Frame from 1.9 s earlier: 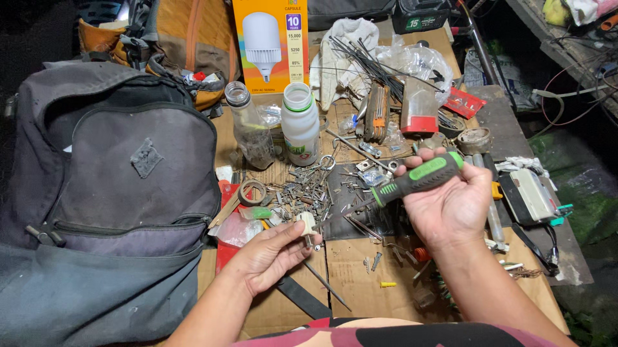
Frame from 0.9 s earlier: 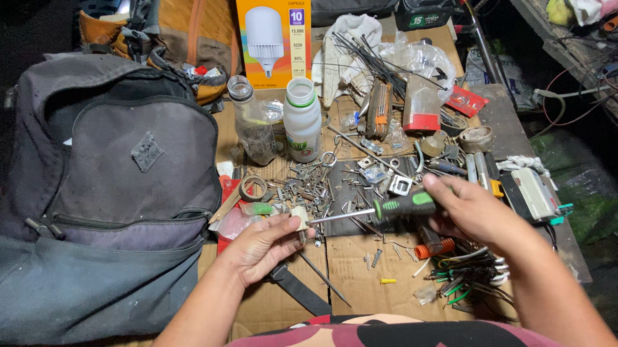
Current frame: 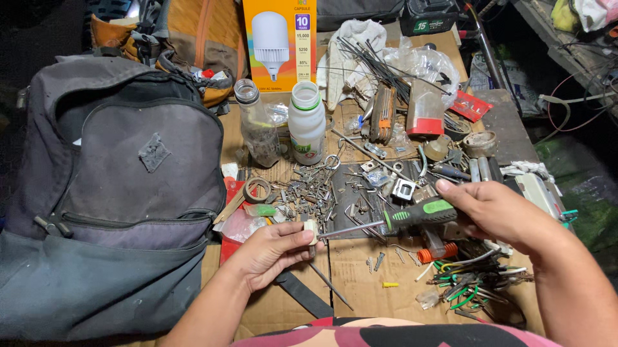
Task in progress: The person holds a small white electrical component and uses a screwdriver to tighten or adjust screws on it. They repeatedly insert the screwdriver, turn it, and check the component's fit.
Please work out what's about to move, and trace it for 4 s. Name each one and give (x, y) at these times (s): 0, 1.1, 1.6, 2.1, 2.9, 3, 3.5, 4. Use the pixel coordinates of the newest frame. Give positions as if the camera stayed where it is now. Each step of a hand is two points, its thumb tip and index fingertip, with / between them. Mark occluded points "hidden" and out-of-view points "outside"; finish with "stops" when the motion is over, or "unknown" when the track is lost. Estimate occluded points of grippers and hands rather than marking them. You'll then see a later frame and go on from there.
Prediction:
small white electrical plug: (311, 231) (298, 195) (315, 197) (327, 196) (342, 221) (342, 222) (327, 212) (318, 196)
green and black screwdriver: (396, 220) (372, 189) (350, 195) stops
left hand: (307, 235)/(314, 228) (287, 191)/(306, 195) (302, 196)/(329, 192) (318, 195)/(329, 195) (331, 216)/(337, 220) (331, 218)/(336, 222) (318, 207)/(328, 210) (308, 194)/(321, 193)
right hand: (441, 190)/(441, 216) (402, 203)/(411, 175) (338, 228)/(341, 185) (342, 215)/(345, 196) (352, 210)/(344, 219) (351, 209)/(341, 219) (354, 195)/(345, 209) (330, 223)/(336, 211)

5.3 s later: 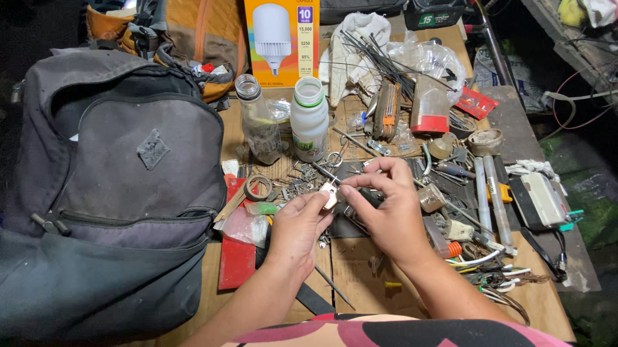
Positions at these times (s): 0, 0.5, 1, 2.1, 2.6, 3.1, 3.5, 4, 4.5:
small white electrical plug: (329, 196) (327, 194) (329, 196) (334, 205) stops
left hand: (324, 195)/(325, 196) (323, 195)/(325, 196) (326, 196)/(327, 197) (332, 205)/(334, 206) (329, 205)/(331, 207) (331, 205)/(333, 207) stops
right hand: (345, 194)/(349, 183) (336, 200)/(342, 190) (340, 201)/(344, 189) (345, 209)/(349, 200) (342, 213)/(347, 202) (345, 210)/(350, 199) (346, 209)/(353, 202) (347, 213)/(352, 203) (348, 214)/(346, 199)

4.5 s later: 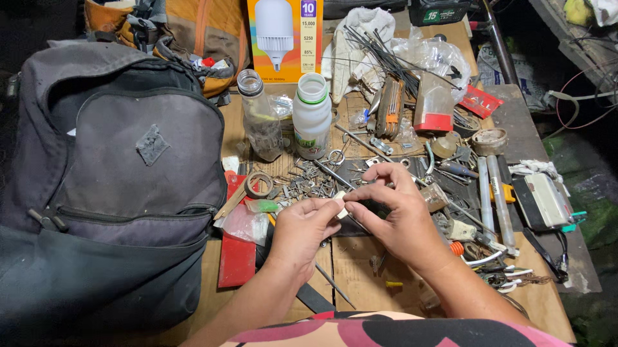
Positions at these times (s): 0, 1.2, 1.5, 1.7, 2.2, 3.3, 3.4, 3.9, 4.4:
left hand: (338, 203)/(338, 205) (337, 202)/(342, 204) (337, 202)/(344, 203) (339, 203)/(346, 204) (337, 203)/(341, 206) (325, 198)/(333, 198) (326, 197)/(334, 197) (327, 197)/(332, 199) (334, 201)/(332, 196)
right hand: (352, 211)/(350, 196) (355, 209)/(356, 198) (356, 209)/(355, 199) (356, 210)/(359, 199) (351, 213)/(357, 205) (369, 199)/(365, 183) (362, 206)/(359, 195) (347, 203)/(343, 203) (354, 198)/(350, 198)

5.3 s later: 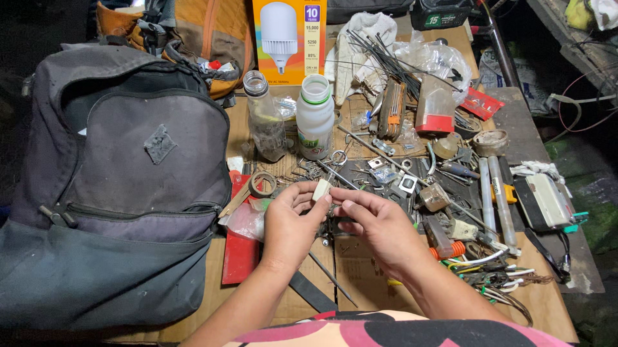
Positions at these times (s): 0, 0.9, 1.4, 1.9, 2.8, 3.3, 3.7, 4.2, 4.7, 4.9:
small white electrical plug: (322, 190) (306, 187) (301, 190) (300, 192) (299, 196) (294, 189) (292, 198) (297, 198) (298, 209) (290, 213)
green and black screwdriver: (353, 187) (367, 199) (396, 212) (383, 209) (375, 213) (365, 226) (366, 231) (367, 246) (369, 253) (367, 253)
left hand: (327, 198)/(321, 185) (304, 191)/(307, 188) (301, 195)/(300, 189) (305, 199)/(299, 190) (303, 204)/(301, 197) (298, 199)/(297, 187) (295, 209)/(293, 198) (300, 208)/(299, 195) (300, 221)/(297, 201) (292, 223)/(288, 208)
right hand: (345, 204)/(332, 193) (369, 221)/(383, 193) (402, 214)/(414, 224) (385, 216)/(397, 201) (389, 225)/(401, 210) (378, 229)/(384, 247) (375, 250)/(388, 248) (363, 250)/(376, 261) (372, 242)/(370, 263) (363, 244)/(364, 263)

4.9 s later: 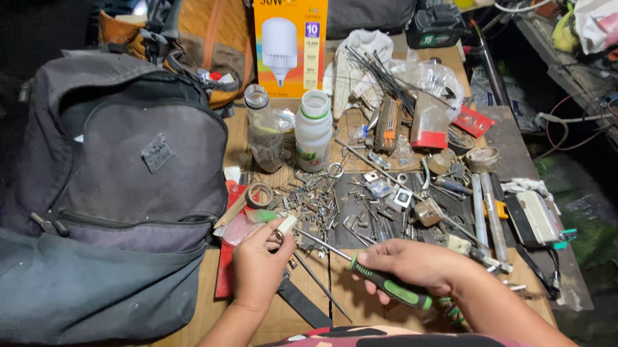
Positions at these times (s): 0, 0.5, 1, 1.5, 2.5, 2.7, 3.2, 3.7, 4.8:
small white electrical plug: (287, 225) (283, 217) (278, 207) (292, 213) (290, 227) (293, 228) (289, 223) (295, 221) (293, 230)
green and black screwdriver: (365, 268) (364, 242) (356, 256) (375, 234) (378, 236) (378, 237) (374, 250) (377, 240) (376, 233)
left hand: (288, 235)/(285, 219) (288, 228)/(282, 213) (282, 220)/(277, 201) (286, 207)/(286, 212) (286, 221)/(290, 223) (291, 222)/(295, 226) (285, 216)/(289, 220) (290, 216)/(295, 219) (289, 226)/(292, 231)
right hand: (359, 256)/(360, 276) (355, 254)/(368, 237) (354, 238)/(352, 266) (372, 235)/(387, 242) (366, 255)/(383, 230) (367, 247)/(386, 242) (361, 264)/(380, 257) (371, 248)/(385, 258) (370, 242)/(380, 231)

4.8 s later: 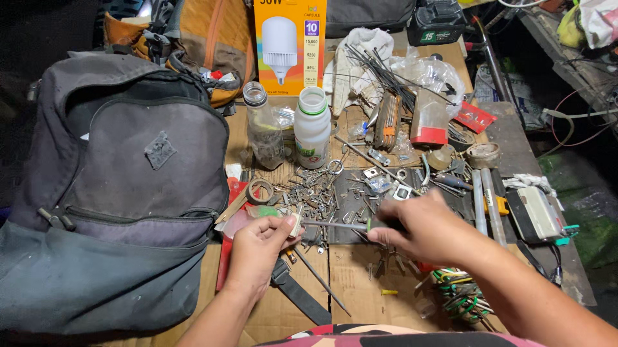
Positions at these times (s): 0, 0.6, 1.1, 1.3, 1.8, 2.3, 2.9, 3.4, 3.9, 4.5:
small white electrical plug: (295, 225) (293, 226) (289, 219) (289, 220) (297, 224) (296, 234) (287, 223) (292, 232) (282, 230) (278, 228)
green and black screwdriver: (377, 227) (373, 246) (378, 216) (373, 216) (373, 216) (379, 238) (363, 218) (358, 197) (356, 214) (355, 213)
left hand: (291, 220)/(294, 225) (286, 221)/(289, 225) (277, 213)/(284, 216) (278, 212)/(285, 216) (286, 217)/(293, 225) (286, 229)/(293, 234) (277, 216)/(282, 225) (281, 225)/(290, 231) (272, 224)/(278, 227) (271, 221)/(277, 224)
right hand: (371, 235)/(381, 225) (364, 257)/(373, 251) (393, 239)/(384, 210) (385, 238)/(373, 207) (390, 239)/(380, 213) (386, 245)/(388, 252) (397, 240)/(374, 199) (381, 194)/(392, 164) (389, 221)/(387, 190) (395, 236)/(405, 199)

